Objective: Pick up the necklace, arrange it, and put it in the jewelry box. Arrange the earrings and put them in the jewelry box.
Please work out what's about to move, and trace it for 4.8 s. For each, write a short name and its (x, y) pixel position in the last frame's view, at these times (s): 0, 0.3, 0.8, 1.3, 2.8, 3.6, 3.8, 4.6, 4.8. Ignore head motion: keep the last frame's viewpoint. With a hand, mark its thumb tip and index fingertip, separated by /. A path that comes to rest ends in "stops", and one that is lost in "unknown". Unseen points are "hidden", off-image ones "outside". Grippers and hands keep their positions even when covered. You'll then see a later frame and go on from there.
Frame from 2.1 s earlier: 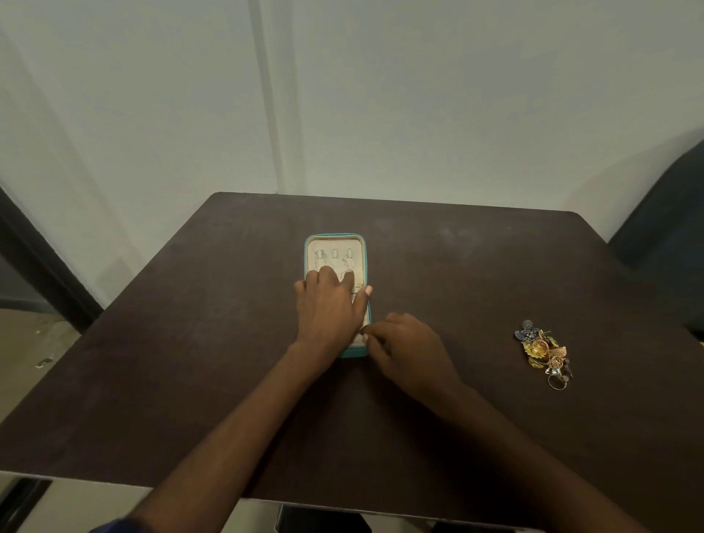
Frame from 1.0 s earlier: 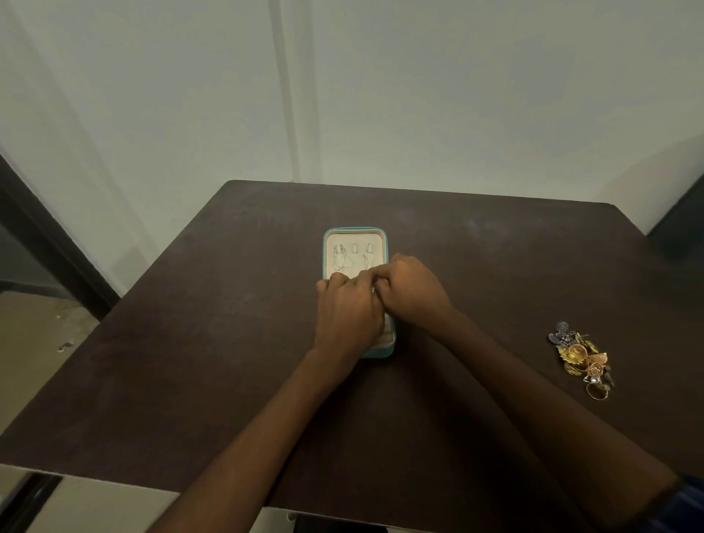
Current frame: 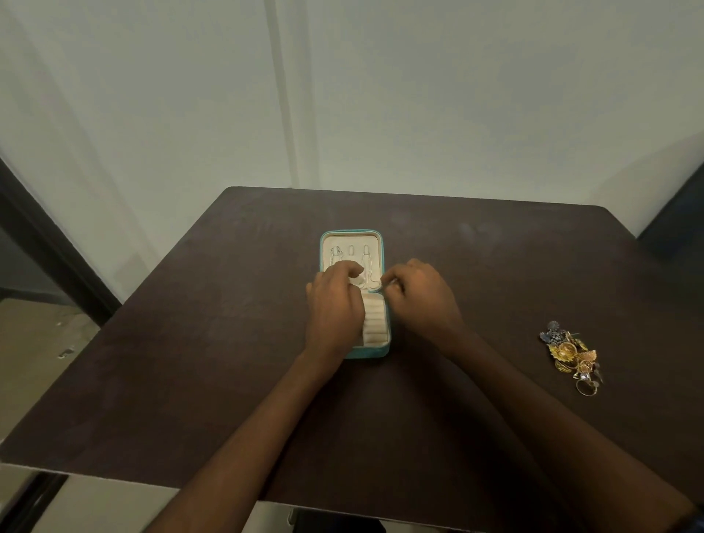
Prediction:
gold and green earring: hidden hidden hidden hidden (589, 346) (573, 350) (578, 350) (616, 335) (621, 345)
left hand: (345, 288)/(358, 272) (341, 280)/(355, 269) (326, 283)/(333, 270) (462, 308)/(458, 293) (582, 352)/(588, 354) (567, 364)/(564, 369) (561, 358)/(563, 362) (600, 333)/(602, 305) (608, 346)/(620, 318)
right hand: (394, 281)/(384, 280) (402, 301)/(390, 302) (432, 311)/(418, 304) (606, 353)/(587, 349) (615, 363)/(601, 340) (616, 351)/(603, 339) (585, 344)/(583, 334) (619, 332)/(612, 331) (614, 334)/(611, 336)

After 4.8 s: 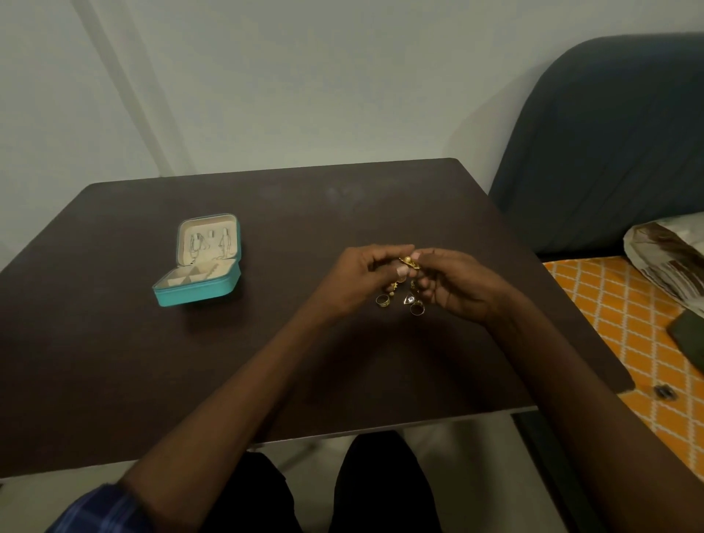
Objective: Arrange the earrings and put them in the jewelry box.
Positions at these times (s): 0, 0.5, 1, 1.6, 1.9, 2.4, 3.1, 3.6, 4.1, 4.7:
rose-gold drop earring: (399, 274) (399, 274) (399, 274) (400, 273) (413, 271) (380, 256) (328, 260) (443, 262) (467, 272) (449, 276)
rose-gold drop earring: (422, 287) (422, 287) (422, 287) (422, 287) (422, 287) (422, 287) (422, 287) (422, 287) (432, 286) (403, 252)
gold and green earring: (408, 263) (396, 259) (393, 259) (365, 266) (362, 269) (367, 254) (309, 279) (342, 300) stops
left hand: (401, 266)/(409, 242) (388, 261)/(391, 254) (388, 257)/(389, 256) (368, 261)/(366, 262) (365, 265)/(363, 267) (371, 252)/(369, 252) (312, 274)/(313, 279) (342, 294)/(341, 295) (439, 284)/(437, 266) (398, 238)/(398, 232)
right hand: (410, 256)/(405, 258) (402, 259)/(397, 255) (405, 250)/(395, 248) (405, 262)/(401, 260) (419, 259)/(415, 261) (377, 247)/(366, 240) (332, 249)/(325, 234) (445, 251)/(440, 238) (468, 261)/(463, 248) (445, 259)/(434, 251)

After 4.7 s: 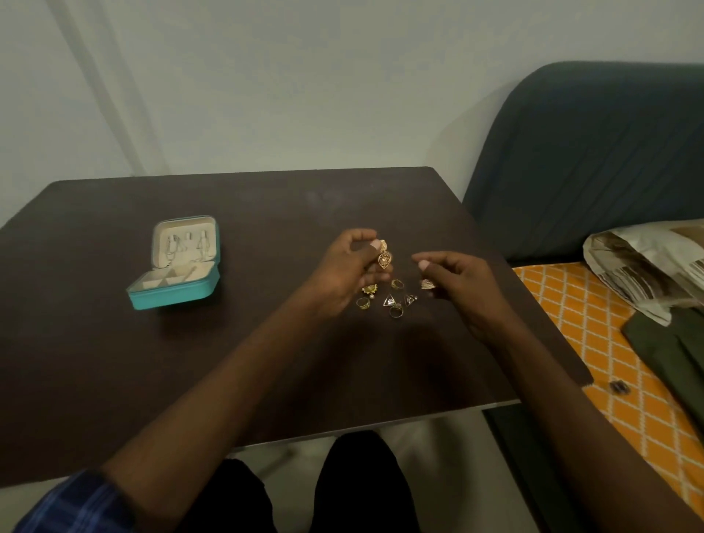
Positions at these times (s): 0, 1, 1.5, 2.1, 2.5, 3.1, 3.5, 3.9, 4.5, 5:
rose-gold drop earring: (427, 279) (216, 258) (157, 259) (170, 300) (157, 306) (152, 310) stops
rose-gold drop earring: (383, 256) (206, 249) (129, 255) (142, 312) (158, 310) (148, 313) stops
left hand: (378, 243)/(379, 237) (209, 238)/(212, 226) (130, 242)/(134, 243) (148, 295)/(143, 302) (149, 298)/(153, 306) (138, 296)/(142, 294) (154, 269)/(158, 258) (308, 290)/(307, 270) (322, 295)/(323, 295) (323, 292)/(324, 285)
right hand: (423, 264)/(413, 256) (208, 240)/(208, 237) (158, 242)/(157, 231) (169, 285)/(168, 273) (164, 292)/(154, 285) (166, 287)/(156, 288) (224, 282)/(219, 281) (370, 282)/(365, 278) (368, 283)/(367, 279) (375, 281)/(371, 275)

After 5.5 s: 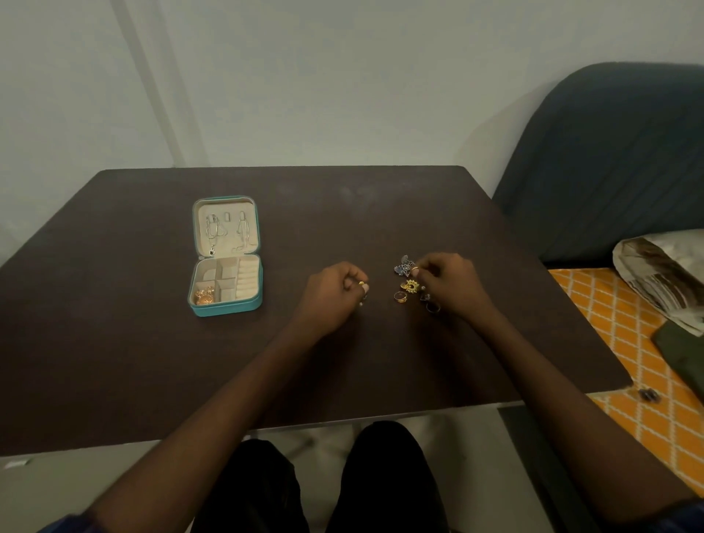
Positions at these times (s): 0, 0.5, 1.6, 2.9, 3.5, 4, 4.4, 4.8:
gold and green earring: (363, 289) (363, 292) (353, 291) (319, 275) (224, 272) (224, 290) (225, 292) (219, 292)
gold and green earring: (410, 286) (410, 286) hidden (365, 252) (229, 271) (228, 287) (227, 290) (225, 291)
gold band ring: (400, 297) (400, 297) (408, 288) hidden (422, 278) stops
left hand: (363, 284)/(363, 279) (364, 288)/(366, 276) (353, 287)/(356, 280) (316, 264)/(320, 255) (220, 260)/(226, 251) (215, 274)/(228, 271) (214, 281)/(225, 279) (207, 266)/(216, 267)
right hand: (417, 270)/(414, 275) (431, 276)/(428, 275) (411, 282)/(425, 281) (371, 246)/(362, 242) (235, 262)/(229, 258) (232, 275)/(227, 272) (230, 281)/(226, 279) (221, 278)/(221, 279)

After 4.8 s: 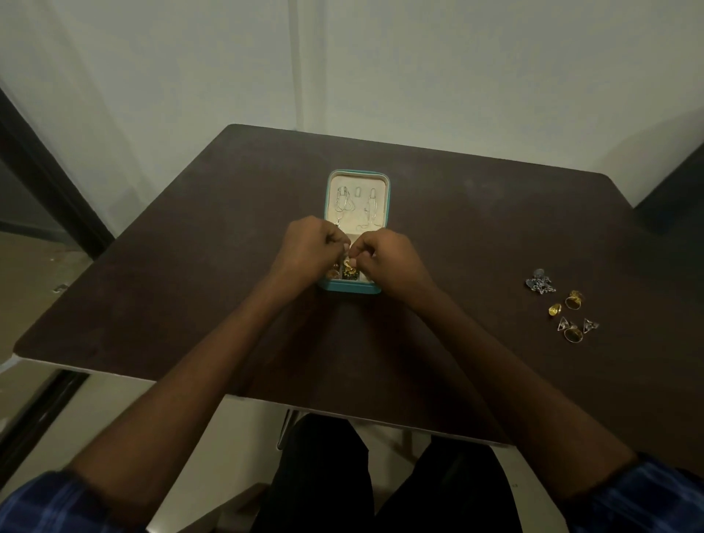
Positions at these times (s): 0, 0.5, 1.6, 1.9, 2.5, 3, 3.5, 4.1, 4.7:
silver triangular earring: (563, 324) (563, 324) (563, 324) (563, 324) (556, 324) (550, 324) (551, 302) (484, 265) (415, 244)
silver triangular earring: (590, 325) (590, 325) (590, 325) (590, 325) (602, 328) (588, 320) (591, 318) (513, 266) (423, 231)
left hand: (341, 241)/(346, 243) (425, 240)/(425, 239) (535, 295)/(535, 293) (541, 291)/(551, 278) (564, 314)/(566, 313) (551, 323)/(543, 325) (552, 293)/(560, 290) (479, 263)/(488, 258) (413, 243)/(412, 245)
right hand: (351, 255)/(349, 256) (479, 274)/(477, 275) (577, 306)/(582, 308) (600, 301)/(592, 299) (601, 328)/(598, 322) (593, 325)/(583, 313) (591, 312)/(591, 319) (500, 276)/(508, 257) (425, 241)/(423, 225)

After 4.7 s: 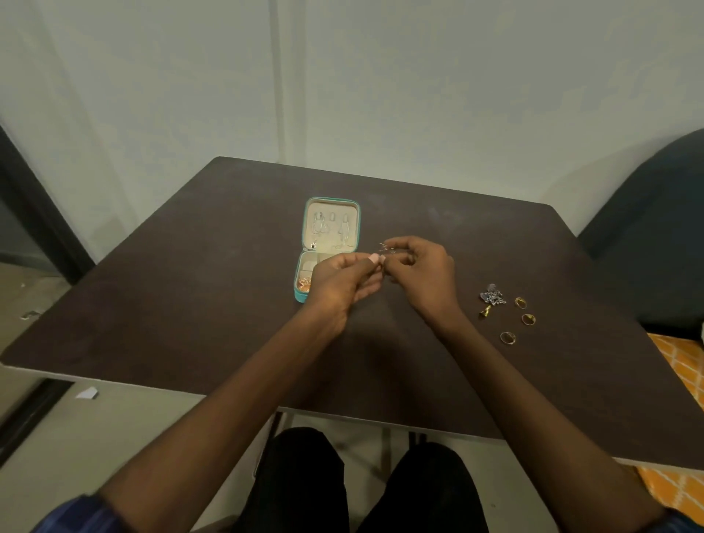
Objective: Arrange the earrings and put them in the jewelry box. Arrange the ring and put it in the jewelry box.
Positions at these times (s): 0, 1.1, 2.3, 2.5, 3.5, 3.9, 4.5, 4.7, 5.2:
silver triangular earring: (378, 259) (327, 260) (324, 270) stops
silver triangular earring: (385, 248) (333, 249) (329, 271) stops
thin gold ring: (507, 337) (507, 337) (507, 337) (507, 337) (509, 334) (493, 317) (425, 298) (405, 299) (393, 315)
gold band ring: (528, 320) (528, 320) (528, 320) (528, 320) (534, 315) (532, 312) (441, 290) (420, 295) (402, 310)
left hand: (376, 259)/(376, 260) (326, 260)/(320, 251) (309, 252)/(309, 236) (337, 241)/(336, 225) (516, 338)/(509, 332) (500, 315)/(497, 316) (421, 293)/(416, 308) (405, 292)/(411, 295) (393, 305)/(388, 313)
right hand: (387, 257)/(385, 244) (336, 257)/(323, 252) (338, 248)/(333, 245) (392, 254)/(390, 253) (528, 319)/(536, 318) (535, 310)/(526, 299) (442, 289)/(432, 279) (423, 293)/(409, 283) (409, 311)/(404, 312)

